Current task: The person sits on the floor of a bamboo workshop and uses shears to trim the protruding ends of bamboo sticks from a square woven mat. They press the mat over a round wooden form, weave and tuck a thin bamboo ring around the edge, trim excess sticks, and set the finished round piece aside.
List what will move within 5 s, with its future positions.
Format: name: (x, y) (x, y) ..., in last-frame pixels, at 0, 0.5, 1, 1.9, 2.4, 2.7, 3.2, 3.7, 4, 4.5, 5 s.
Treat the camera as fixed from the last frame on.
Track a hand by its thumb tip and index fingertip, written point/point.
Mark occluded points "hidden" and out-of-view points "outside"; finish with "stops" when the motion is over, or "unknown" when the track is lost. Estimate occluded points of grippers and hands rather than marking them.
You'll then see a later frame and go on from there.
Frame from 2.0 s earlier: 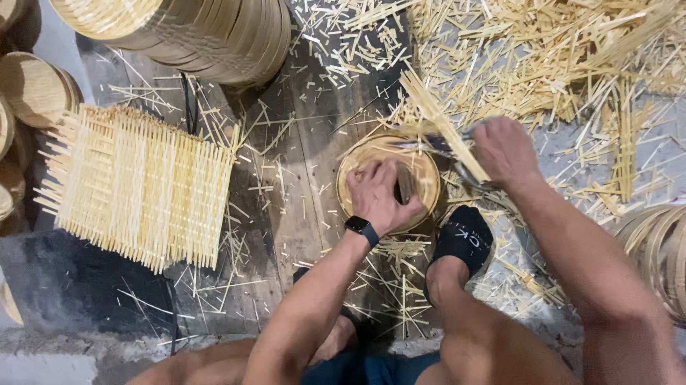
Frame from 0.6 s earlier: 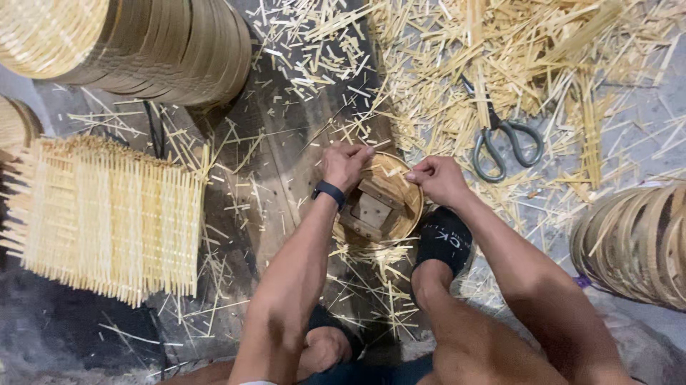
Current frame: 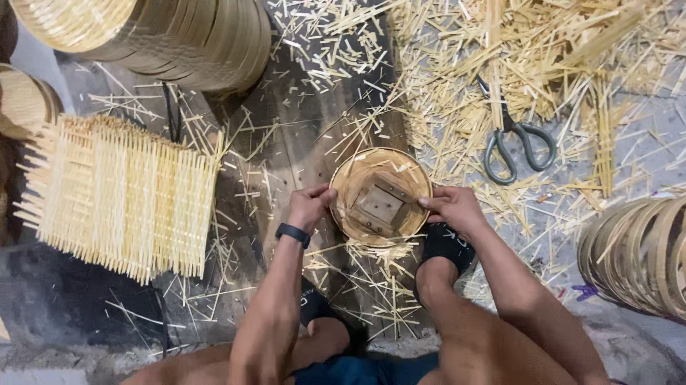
round wooden form with handle: (381, 199) (379, 172) (373, 171) (457, 184) (440, 185) (405, 186) (410, 187) (380, 159) (360, 153) (379, 156) hidden
round woven bamboo tray: (381, 198) (378, 174) (372, 172) (339, 164) (335, 123) outside outside outside stops
woven bamboo mat: (120, 199) (120, 199) (120, 199) (120, 199) (120, 199) (120, 199) (120, 199) (120, 199) (120, 199) (269, 161) (356, 160)
left hand: (333, 189)/(330, 185) (343, 201)/(347, 200) (351, 209)/(352, 204) (295, 141)/(292, 144) (367, 167)/(372, 148) (278, 109)/(282, 92) (92, 19)/outside (336, 150)/(340, 146) (273, 165)/(253, 138) (314, 196)/(318, 195) (317, 167)/(284, 162)
right hand: (422, 200)/(422, 200) (425, 199)/(420, 201) (411, 196)/(435, 173) (497, 185)/(469, 165) (472, 204)/(454, 169) (436, 202)/(421, 164) (445, 203)/(428, 167) (427, 152)/(402, 145) (413, 162)/(404, 160) (447, 144)/(424, 148) (405, 164)/(411, 149)

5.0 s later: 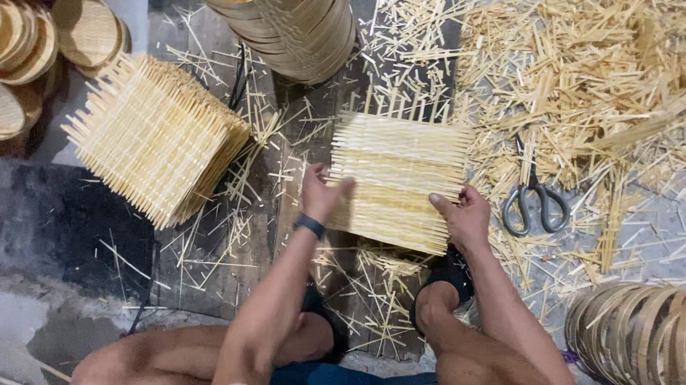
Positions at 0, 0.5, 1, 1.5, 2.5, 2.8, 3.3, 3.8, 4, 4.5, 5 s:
thin bamboo ring: hidden hidden outside outside (488, 206) (429, 351) (425, 341) (402, 252) (393, 242) (372, 158) (400, 215)
left hand: (352, 179)/(322, 165) (336, 195)/(330, 193) (304, 184)/(281, 168) (287, 182)/(271, 167) (362, 237)/(392, 237) (365, 176)/(424, 242) (370, 173)/(391, 231) (327, 160)/(323, 187) (293, 156)/(312, 189) (266, 161)/(287, 199) (305, 163)/(309, 197)
right hand: (434, 199)/(442, 188) (435, 208)/(450, 198) outside outside (589, 233)/(604, 205) (432, 269)/(434, 264) (378, 251)/(387, 239) (530, 172)/(497, 196) (538, 178)/(482, 193) (505, 182)/(471, 210) (518, 161)/(492, 180)

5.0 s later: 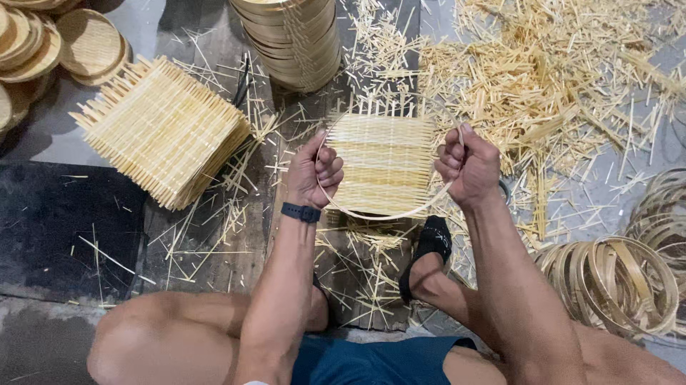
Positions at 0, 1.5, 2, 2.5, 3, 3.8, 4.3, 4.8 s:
metal shears: (479, 186) (479, 186) (479, 186) (479, 186) (479, 186) (479, 186) (480, 176) (464, 208)
round wooden form with handle: hidden hidden hidden hidden hidden (392, 154) (370, 176) (383, 184)
woven bamboo mat: (381, 164) (381, 164) (381, 164) (385, 154) (380, 154) (396, 145) (378, 170) (387, 176)
thin bamboo ring: (390, 166) (376, 173) (378, 175) (384, 168) (380, 169) hidden hidden hidden
left hand: (317, 129)/(320, 155) (336, 173)/(330, 169) (339, 176)/(334, 172) (381, 139)/(380, 132) (377, 131)/(376, 132) (385, 147)/(382, 129) (363, 195)/(346, 171) (391, 207)/(375, 155)
right hand: (468, 121)/(452, 136) (418, 170)/(422, 166) (419, 171)/(424, 167) (354, 216)/(360, 177) (386, 154)/(390, 134) (530, 150)/(534, 151) (469, 200)/(497, 185) (449, 224)/(457, 234)

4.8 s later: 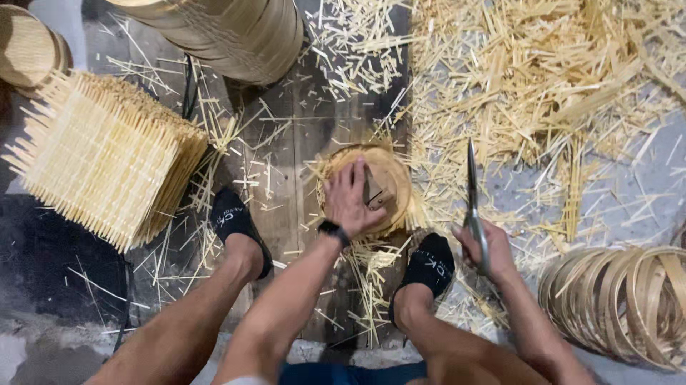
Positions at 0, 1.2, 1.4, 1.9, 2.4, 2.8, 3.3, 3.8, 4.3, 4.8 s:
metal shears: (473, 212) (427, 181) (436, 184) (425, 178) (421, 176) (417, 171) (425, 176) (434, 177) (421, 175) (422, 173)
round wooden form with handle: (371, 190) (370, 194) (368, 194) (373, 201) (370, 195) (371, 197) (361, 196) (370, 199) (373, 204) (375, 204)
left hand: (383, 215)/(357, 155) (394, 219)/(380, 167) (393, 221)/(384, 172) (376, 233)/(392, 185) (398, 197)/(368, 165) (395, 212)/(383, 171) (382, 226)/(391, 189) (387, 227)/(367, 173) (374, 238)/(392, 186) (383, 215)/(366, 167)
right hand: (455, 231)/(464, 241) (444, 200)/(465, 189) (449, 189)/(459, 180) (441, 192)/(460, 178) (435, 191)/(458, 174) (443, 185)/(456, 174) (441, 189)/(458, 173) (440, 190)/(463, 174) (435, 191)/(460, 173) (446, 186)/(461, 174)

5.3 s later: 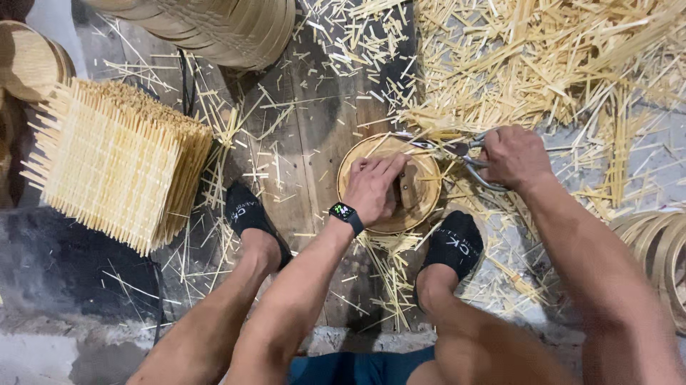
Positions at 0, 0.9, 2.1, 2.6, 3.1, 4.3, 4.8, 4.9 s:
metal shears: (459, 150) (507, 130) (526, 192) (556, 99) (531, 131) stops
woven bamboo mat: (389, 183) (385, 183) (380, 179) (380, 179) (398, 186) (395, 171) (378, 176) (376, 165)
left hand: (385, 203)/(406, 154) (393, 194)/(413, 170) (394, 192)/(368, 144) (364, 156)/(340, 127) (402, 138)/(395, 135) (369, 200)/(374, 196) (351, 190)/(353, 178) (365, 187)/(359, 159)
right hand: (473, 154)/(491, 142) (488, 143)/(515, 144) (493, 202)/(507, 206) (528, 107)/(555, 110) (433, 165)/(438, 165) (431, 198)/(426, 200) (420, 190)/(453, 153) (419, 176)/(424, 161)

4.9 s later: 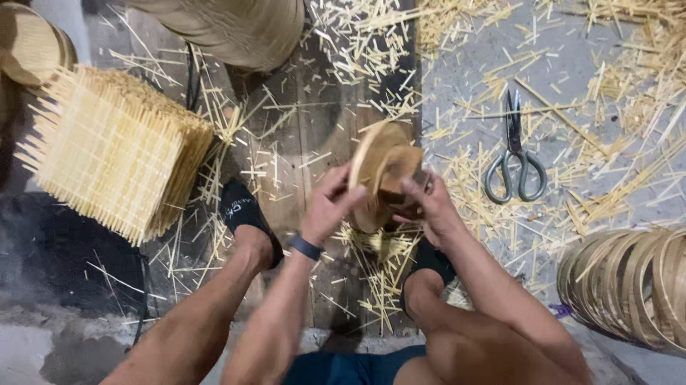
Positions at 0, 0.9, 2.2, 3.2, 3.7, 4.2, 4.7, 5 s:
round wooden form with handle: (388, 178) (504, 163) (500, 157) (496, 158) (494, 156) (490, 165) (499, 245) (499, 245)
woven bamboo mat: (371, 171) (347, 163) outside outside outside outside hidden hidden
left hand: (360, 192)/(355, 165) (328, 145)/(318, 145) outside outside outside outside outside outside
right hand: (411, 183)/(417, 171) (485, 181)/(553, 138) (479, 168)/(555, 131) (480, 168)/(555, 130) (482, 166)/(556, 127) (480, 163)/(559, 125) (496, 298)/(548, 295) (446, 279)/(487, 271)

